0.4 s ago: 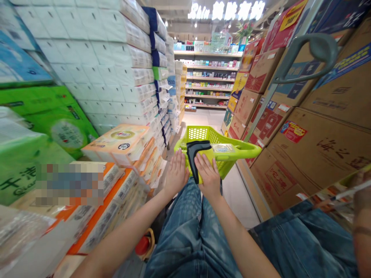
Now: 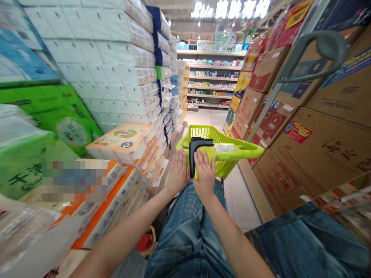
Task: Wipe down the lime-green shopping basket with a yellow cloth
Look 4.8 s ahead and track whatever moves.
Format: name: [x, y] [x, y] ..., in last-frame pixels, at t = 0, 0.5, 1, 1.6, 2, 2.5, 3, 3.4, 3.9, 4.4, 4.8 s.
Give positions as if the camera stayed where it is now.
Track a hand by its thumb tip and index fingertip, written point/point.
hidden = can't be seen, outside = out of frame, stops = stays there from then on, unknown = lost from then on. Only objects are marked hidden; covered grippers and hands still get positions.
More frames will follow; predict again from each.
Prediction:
yellow cloth with dark gray edge: [202, 154] [224, 153] [210, 157] [203, 156] [200, 156] [219, 153] [208, 155] [195, 155] [220, 154] [208, 158] [195, 156]
right hand: [198, 171]/[194, 151] [218, 171]/[219, 152] [213, 174]/[205, 156] [206, 174]/[197, 155] [196, 172]/[193, 154] [213, 169]/[214, 151] [208, 170]/[202, 154] [194, 172]/[189, 153] [214, 170]/[214, 151] [210, 175]/[203, 158] [193, 173]/[188, 155]

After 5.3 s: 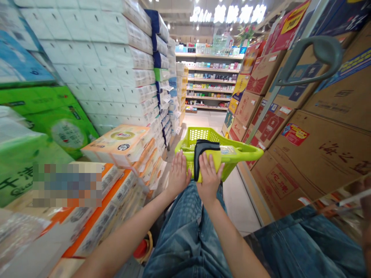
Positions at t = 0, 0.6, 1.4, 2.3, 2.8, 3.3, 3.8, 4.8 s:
yellow cloth with dark gray edge: [207, 157] [216, 157] [194, 158] [239, 159] [231, 158] [218, 159] [224, 156] [244, 155]
left hand: [188, 169]/[184, 155] [189, 169]/[185, 156] [185, 170]/[185, 156] [194, 172]/[192, 157] [204, 170]/[208, 156] [203, 170]/[207, 156] [203, 169]/[205, 154] [203, 168]/[205, 153]
right hand: [202, 172]/[199, 154] [208, 172]/[208, 154] [193, 177]/[186, 158] [230, 173]/[235, 158] [225, 173]/[225, 159] [212, 174]/[211, 160] [215, 171]/[219, 156] [233, 168]/[242, 154]

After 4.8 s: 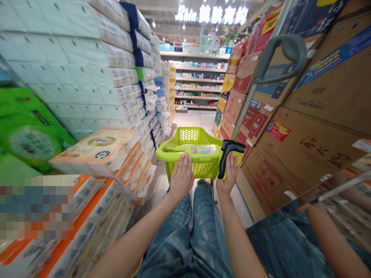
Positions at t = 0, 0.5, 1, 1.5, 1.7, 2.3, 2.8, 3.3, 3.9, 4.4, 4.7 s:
yellow cloth with dark gray edge: [231, 156] [219, 158] [200, 160] [218, 156] [204, 160] [200, 161] [203, 161] [218, 156] [219, 155] [230, 158] [204, 159]
right hand: [221, 170]/[229, 155] [213, 172]/[215, 158] [198, 176]/[195, 162] [207, 171]/[214, 156] [204, 175]/[200, 161] [200, 177]/[196, 163] [200, 176]/[200, 160] [210, 173]/[215, 155] [210, 171]/[217, 155] [218, 171]/[230, 157] [203, 175]/[199, 160]

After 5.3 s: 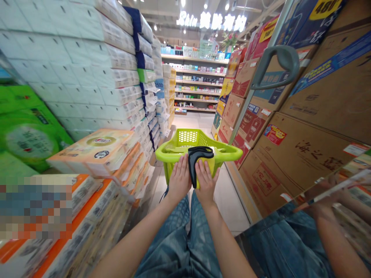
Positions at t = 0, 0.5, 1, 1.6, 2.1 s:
yellow cloth with dark gray edge: [201, 162] [214, 159] [230, 157] stops
right hand: [198, 179]/[194, 163] [205, 174]/[210, 158] [219, 172]/[228, 156] [221, 172]/[229, 157] [223, 172]/[230, 157]

